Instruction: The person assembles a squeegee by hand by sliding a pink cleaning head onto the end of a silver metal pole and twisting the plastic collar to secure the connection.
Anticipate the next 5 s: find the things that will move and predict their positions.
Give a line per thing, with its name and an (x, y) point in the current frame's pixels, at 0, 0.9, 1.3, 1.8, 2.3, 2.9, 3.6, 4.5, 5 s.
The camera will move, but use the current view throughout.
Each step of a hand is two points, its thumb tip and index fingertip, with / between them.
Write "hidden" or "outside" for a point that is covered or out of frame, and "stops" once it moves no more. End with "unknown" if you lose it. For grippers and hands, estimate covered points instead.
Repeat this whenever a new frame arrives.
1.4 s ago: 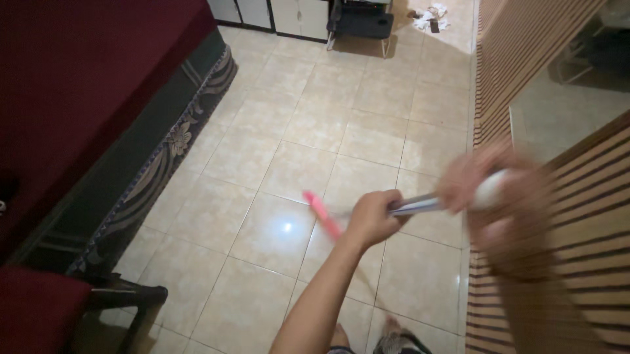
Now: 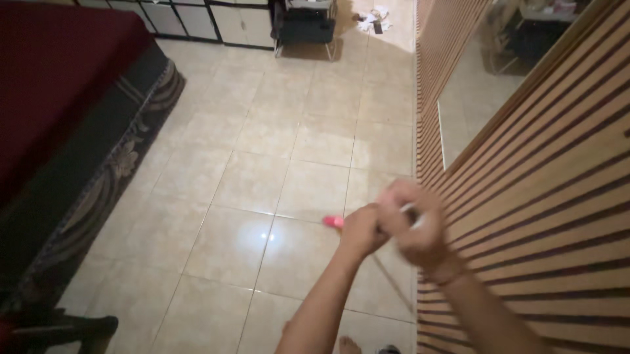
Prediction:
squeegee with pink head and silver pole: (343, 222) (135, 229) (185, 158) (147, 137) (251, 58) (231, 58) (186, 0) outside outside
left hand: (392, 225)/(385, 222) (203, 217)/(204, 216) (217, 183)/(219, 178) (212, 140)/(215, 139) (285, 96)/(290, 92) (284, 69)/(287, 69) (240, 39)/(241, 35) (179, 35)/(185, 35) (162, 17)/(165, 16)
right hand: (385, 199)/(387, 211) (163, 171)/(170, 193) (101, 205)/(118, 206) (188, 60)/(192, 78) (226, 39)/(235, 50) outside outside outside outside

